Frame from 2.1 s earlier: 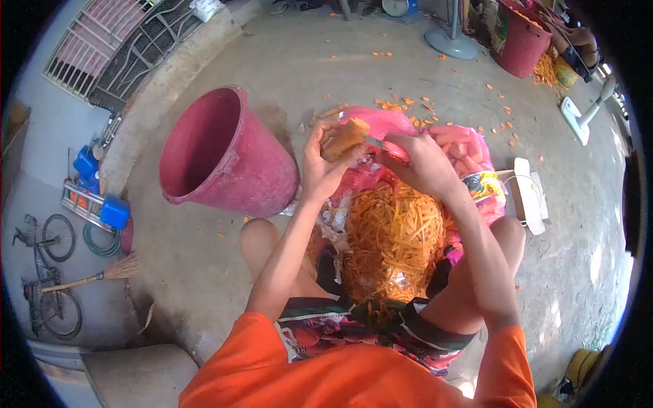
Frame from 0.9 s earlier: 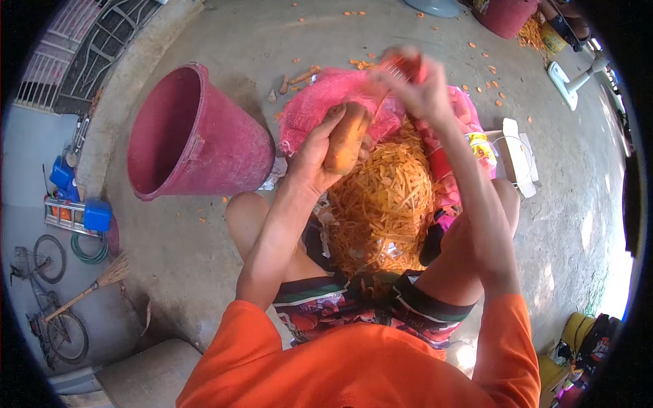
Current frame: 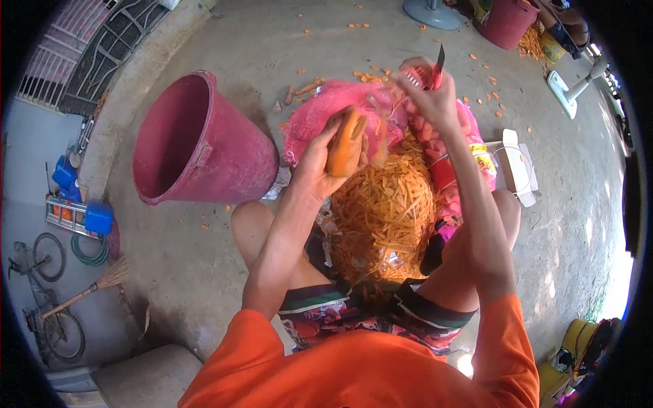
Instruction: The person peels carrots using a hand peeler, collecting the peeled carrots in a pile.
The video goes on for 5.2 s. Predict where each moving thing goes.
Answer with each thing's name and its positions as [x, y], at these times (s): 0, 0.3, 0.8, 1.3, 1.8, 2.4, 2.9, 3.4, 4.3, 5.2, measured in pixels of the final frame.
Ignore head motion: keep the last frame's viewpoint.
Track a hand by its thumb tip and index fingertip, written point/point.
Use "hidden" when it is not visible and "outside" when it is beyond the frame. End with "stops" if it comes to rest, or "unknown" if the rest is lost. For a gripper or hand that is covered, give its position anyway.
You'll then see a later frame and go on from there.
thick carrot with a split: [346, 143] [345, 145] [349, 149] [353, 154] [357, 152] [356, 150] [357, 154] [352, 150] [349, 149] [347, 149]
knife with pink-red handle: [438, 69] [437, 72] [429, 80] [398, 123] [446, 66] [443, 77] [413, 107] [406, 136] [400, 146] [416, 114]
orange-red hand peeler: [406, 88] [404, 91] [403, 92] [366, 144] [411, 85] [408, 92] [387, 120] [368, 147] [365, 147] [379, 125]
left hand: [334, 118]/[353, 113] [333, 119]/[351, 116] [335, 121]/[354, 119] [343, 117]/[361, 115] [352, 121]/[367, 118] [350, 121]/[368, 121] [351, 118]/[368, 119] [347, 116]/[366, 117] [345, 116]/[366, 119] [339, 117]/[358, 119]
right hand: [394, 78]/[400, 74] [388, 83]/[394, 77] [388, 90]/[395, 84] [359, 138]/[362, 119] [395, 83]/[406, 76] [393, 93]/[399, 87] [377, 112]/[381, 104] [367, 142]/[373, 124] [369, 145]/[366, 131] [376, 111]/[376, 104]

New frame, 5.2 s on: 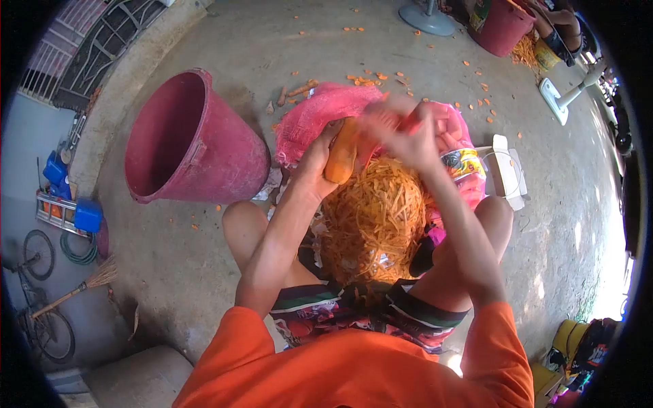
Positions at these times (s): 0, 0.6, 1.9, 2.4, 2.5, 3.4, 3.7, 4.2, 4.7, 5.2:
thick carrot with a split: [343, 151] [348, 156] [348, 153] [340, 142] [338, 125] [327, 140] [328, 166] hidden hidden hidden
knife with pink-red handle: [412, 118] [436, 87] hidden [388, 125] [388, 121] [357, 144] [392, 106] [434, 102] [488, 133] [450, 121]
orange-red hand peeler: [375, 129] [406, 106] hidden [396, 160] [396, 158] [394, 147] [393, 143] [431, 145] [474, 157] [448, 152]
left hand: [336, 120]/[354, 122] [347, 124]/[364, 129] [344, 148]/[356, 149] [331, 132]/[348, 141] [346, 132]/[336, 116] [346, 152]/[331, 127] [333, 183]/[328, 159] [309, 143]/[317, 139] [344, 135]/[340, 131] [308, 104]/[309, 107]
right hand: [373, 114]/[374, 108] [393, 95]/[396, 90] [385, 139]/[387, 135] [392, 142]/[402, 135] [389, 137]/[399, 130] [355, 149]/[359, 140] [383, 128]/[396, 123] [423, 122]/[430, 117] [471, 146]/[476, 136] [448, 136]/[452, 119]

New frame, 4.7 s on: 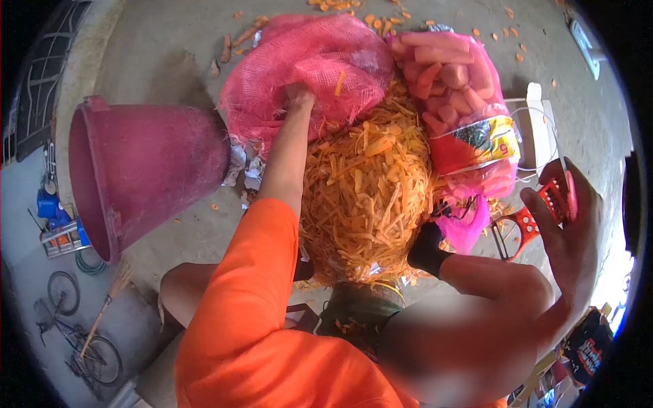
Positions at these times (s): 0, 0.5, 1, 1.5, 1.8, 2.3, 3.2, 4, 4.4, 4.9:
long tapered carrot: hidden [212, 136] [165, 340] [188, 287] [212, 310] [241, 294] [238, 301] [234, 293] [233, 285] [244, 313]
knife with pink-red handle: [566, 182] [516, 209] [222, 301] [252, 337] outside [313, 330] [392, 355] [527, 132] outside [329, 345]
orange-red hand peeler: [527, 220] [479, 276] [277, 329] [234, 313] [218, 385] [255, 313] [265, 314] [295, 201] [239, 326] [254, 323]
left hand: [314, 86]/[308, 80] [194, 124]/[208, 114] [177, 350]/[162, 333] [140, 265]/[163, 245] [160, 294]/[187, 265] [182, 261]/[209, 237] [191, 274]/[240, 262] [193, 274]/[236, 255] [187, 253]/[228, 240] [180, 282]/[219, 262]
right hand: [530, 198]/[542, 169] [495, 250]/[521, 201] [233, 316]/[228, 294] [198, 311]/[212, 284] [208, 380]/[187, 378] [212, 304]/[214, 283] [200, 315]/[219, 269] [245, 182]/[265, 159] [181, 319]/[194, 291] [230, 318]/[220, 301]

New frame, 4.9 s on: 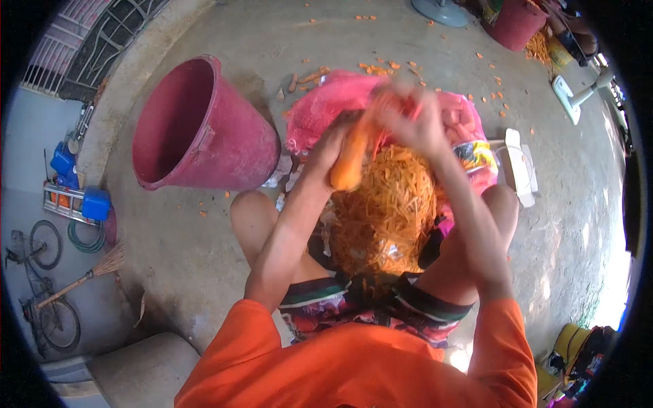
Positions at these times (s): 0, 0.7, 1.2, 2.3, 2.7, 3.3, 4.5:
long tapered carrot: [352, 153] [354, 153] [355, 160] [360, 155] [352, 156] [361, 148] [332, 119]
knife with pink-red handle: [416, 102] [441, 70] [397, 130] [446, 78] [407, 127] [457, 65] [428, 96]
orange-red hand peeler: [382, 118] [404, 91] [362, 153] [406, 95] [368, 146] [427, 85] [419, 118]
left hand: [345, 105]/[362, 109] [351, 118]/[368, 118] [350, 106]/[366, 108] [361, 119]/[377, 123] [353, 100]/[369, 105] [356, 118]/[376, 129] [338, 110]/[346, 102]
right hand: [374, 112]/[379, 97] [397, 73]/[403, 73] [358, 148]/[357, 125] [388, 93]/[395, 82] [367, 129]/[373, 110] [415, 72]/[423, 70] [407, 113]/[416, 105]

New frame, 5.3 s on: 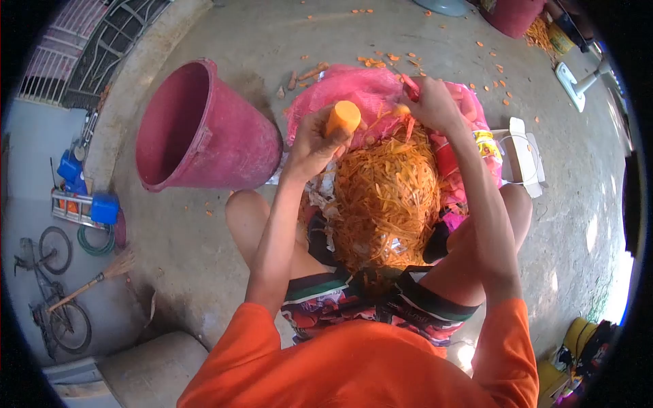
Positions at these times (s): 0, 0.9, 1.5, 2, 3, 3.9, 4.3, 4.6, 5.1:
short carrot: hidden hidden hidden [323, 105] [323, 117] [363, 132] [353, 130] stops
knife with pink-red handle: [408, 84] [467, 93] [516, 117] [448, 103] [400, 83] [437, 66] [457, 46] [456, 44] [463, 49]
orange-red hand peeler: [410, 120] [461, 124] [501, 136] [451, 133] [406, 124] [382, 108] [406, 70] stops
left hand: [345, 128]/[358, 125] [337, 116]/[340, 119] [379, 109]/[376, 102] [323, 94]/[321, 92] [338, 116]/[323, 94] [376, 158]/[365, 97] [353, 167]/[359, 100] [351, 161]/[355, 97] [356, 162]/[357, 99]
right hand: [398, 100]/[409, 95] [463, 111]/[464, 94] [504, 128]/[509, 106] [455, 118]/[454, 97] [391, 93]/[404, 93] [377, 91]/[386, 77] [385, 71]/[394, 62] [394, 56]/[403, 53] [396, 58]/[405, 55]

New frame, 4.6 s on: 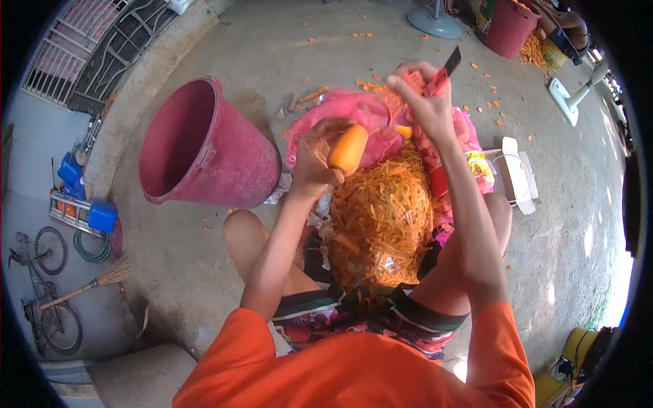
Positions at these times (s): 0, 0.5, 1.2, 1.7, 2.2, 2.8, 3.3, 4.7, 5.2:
short carrot: [348, 150] [351, 150] [351, 155] [354, 153] [355, 150] [349, 149] [353, 146] [333, 138] [342, 146]
knife with pink-red handle: [444, 71] [450, 75] [431, 82] [427, 88] [428, 90] [443, 75] [439, 79] [348, 148] [376, 119]
orange-red hand peeler: [400, 98] [401, 96] [387, 109] [376, 122] [376, 123] [400, 94] [388, 106] [375, 172] [389, 156]
left hand: [345, 181]/[351, 122] [350, 181]/[353, 124] [343, 181]/[352, 120] [355, 173]/[350, 122] [350, 173]/[355, 120] [337, 176]/[352, 121] [351, 171]/[351, 116] [317, 128]/[343, 140] [323, 136]/[343, 141]
right hand: [386, 84]/[395, 81] [388, 86]/[397, 83] [377, 96]/[385, 89] [371, 105]/[382, 94] [375, 99]/[383, 92] [387, 77]/[395, 72] [380, 91]/[389, 85] [366, 150]/[361, 139] [382, 128]/[385, 123]

